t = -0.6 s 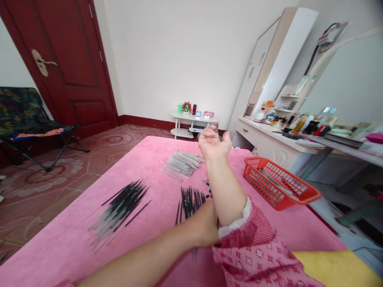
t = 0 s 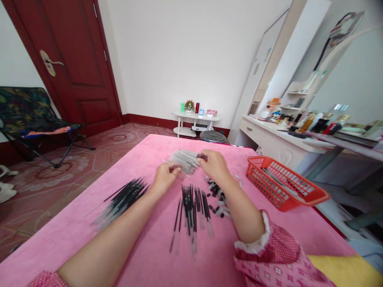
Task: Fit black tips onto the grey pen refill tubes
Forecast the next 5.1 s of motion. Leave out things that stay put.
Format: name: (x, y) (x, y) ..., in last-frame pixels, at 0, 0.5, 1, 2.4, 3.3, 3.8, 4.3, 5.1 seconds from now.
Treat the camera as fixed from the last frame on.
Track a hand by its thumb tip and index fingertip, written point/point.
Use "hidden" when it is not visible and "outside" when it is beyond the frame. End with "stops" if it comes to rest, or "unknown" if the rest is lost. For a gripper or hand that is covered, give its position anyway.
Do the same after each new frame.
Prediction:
translucent grey pen tube: hidden hidden (173, 172) (176, 166) (170, 165) (173, 166) (177, 168) (181, 171)
black ink refill: hidden hidden (179, 188) (200, 159) hidden hidden hidden hidden
black pen tip: hidden hidden hidden hidden hidden hidden (206, 189) (198, 165)
left hand: (181, 169)/(184, 167) (174, 177)/(177, 176) (176, 177)/(177, 177) (179, 169)/(182, 166) (173, 166)/(174, 162) (176, 168)/(178, 164) (179, 171)/(183, 167) (183, 175)/(187, 171)
right hand: (199, 159)/(196, 159) (192, 177)/(187, 177) (180, 193)/(174, 195) (204, 157)/(203, 155) (208, 170)/(204, 169) (210, 181)/(207, 181) (209, 188)/(207, 189) (198, 167)/(198, 164)

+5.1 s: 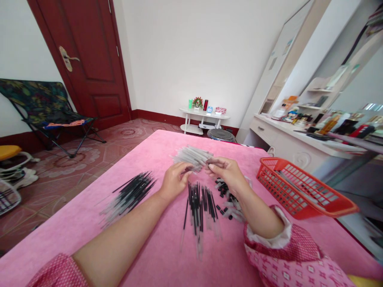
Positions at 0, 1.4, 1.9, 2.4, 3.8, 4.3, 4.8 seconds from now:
translucent grey pen tube: (189, 168) (193, 172) (193, 172) (194, 173) (195, 174) (193, 173) (188, 164)
black pen tip: (207, 163) (204, 169) (203, 169) (204, 170) (206, 173) (204, 171) hidden
left hand: (190, 173)/(195, 169) (191, 175)/(198, 171) (192, 175)/(199, 171) (193, 175)/(199, 172) (193, 176)/(201, 173) (192, 176)/(199, 172) (189, 169)/(193, 161)
right hand: (208, 166)/(207, 162) (205, 172)/(203, 169) (202, 171)/(203, 172) (204, 168)/(206, 177) (205, 170)/(208, 178) (214, 183)/(212, 184) (218, 172)/(212, 170)

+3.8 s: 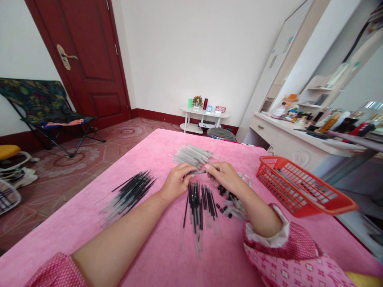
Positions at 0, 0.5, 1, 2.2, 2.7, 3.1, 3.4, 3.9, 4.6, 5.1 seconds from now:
translucent grey pen tube: (194, 172) (193, 172) (187, 163) (184, 163) (183, 163) (186, 165) (188, 165) (188, 166) (197, 175) (283, 151)
translucent pen cap: hidden hidden (214, 169) (204, 169) (204, 167) (204, 167) (205, 167) (205, 169) hidden hidden
left hand: (193, 174)/(201, 171) (192, 175)/(199, 171) (189, 168)/(193, 159) (181, 159)/(180, 159) (180, 159)/(178, 160) (185, 162)/(182, 162) (185, 163)/(185, 164) (188, 165)/(185, 164) (195, 167)/(195, 172) (189, 162)/(196, 170)
right hand: (204, 168)/(207, 177) (214, 182)/(211, 182) (217, 171)/(212, 168) (202, 173)/(200, 169) (203, 173)/(201, 168) (203, 171)/(200, 168) (205, 168)/(202, 168) (207, 169)/(204, 173) (201, 179)/(204, 183) (283, 157)/(287, 160)

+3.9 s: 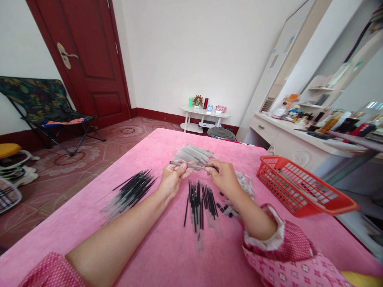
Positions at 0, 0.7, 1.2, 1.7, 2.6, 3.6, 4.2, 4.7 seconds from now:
translucent grey pen tube: (189, 166) (198, 175) (285, 151) hidden hidden hidden hidden hidden
black ink refill: hidden hidden hidden hidden hidden hidden (211, 197) (203, 171)
left hand: (189, 164)/(186, 163) (196, 166)/(196, 172) (190, 161)/(197, 169) (187, 160)/(193, 167) (181, 157)/(186, 164) (188, 161)/(190, 160) (188, 161)/(189, 160) (184, 160)/(186, 161)
right hand: (208, 168)/(205, 172) (202, 178)/(205, 182) (284, 157)/(288, 160) (226, 163)/(225, 164) (202, 167)/(201, 169) (210, 180)/(210, 182) (214, 194)/(218, 195) (204, 174)/(203, 177)

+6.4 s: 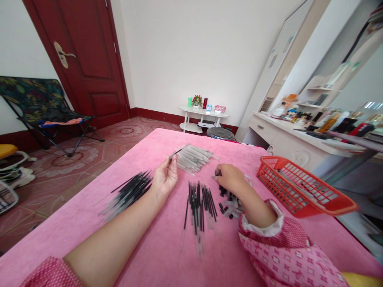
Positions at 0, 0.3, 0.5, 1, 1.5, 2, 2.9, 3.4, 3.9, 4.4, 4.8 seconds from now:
translucent grey pen tube: (172, 157) (178, 161) (180, 164) (187, 167) (190, 168) (190, 167) (191, 168) (191, 169) (187, 171) (187, 172) (194, 170)
black pen tip: hidden (213, 169) (208, 166) (202, 167) (202, 167) hidden hidden hidden hidden hidden hidden
left hand: (170, 159)/(171, 155) (177, 163)/(178, 159) (181, 163)/(181, 161) (189, 165)/(189, 166) (191, 167)/(190, 166) (191, 167)/(190, 166) (192, 168)/(190, 166) (192, 168)/(190, 166) (187, 165)/(190, 163) (189, 165)/(194, 164) (197, 170)/(202, 171)
right hand: (219, 178)/(217, 176) (216, 172)/(212, 170) (209, 170)/(206, 167) (202, 169)/(201, 166) (203, 167)/(202, 168) (202, 165)/(204, 174) (201, 166)/(204, 174) (200, 168)/(204, 177) (225, 193)/(222, 192) (231, 201)/(228, 199) (220, 175)/(219, 175)

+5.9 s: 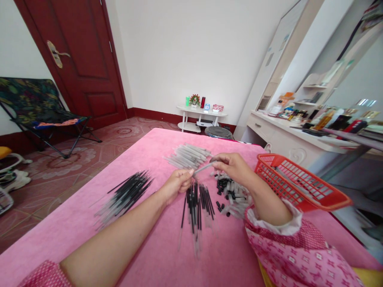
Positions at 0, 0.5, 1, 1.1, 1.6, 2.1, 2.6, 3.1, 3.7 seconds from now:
translucent grey pen tube: (201, 168) (200, 170) (201, 174) (201, 174) (203, 166) (198, 165) (308, 161) hidden hidden
left hand: (194, 170)/(186, 182) (194, 175)/(198, 175) (193, 180)/(197, 174) (194, 180)/(197, 175) (197, 174)/(200, 177) (178, 159)/(193, 167) (183, 161)/(196, 170) (168, 158)/(179, 165) (174, 160)/(180, 161)
right hand: (213, 165)/(210, 166) (210, 162)/(214, 172) (210, 163)/(214, 175) (210, 164)/(214, 175) (209, 155)/(213, 166) (214, 148)/(216, 158) (325, 165)/(327, 164) (245, 165)/(240, 164) (194, 172)/(193, 171)

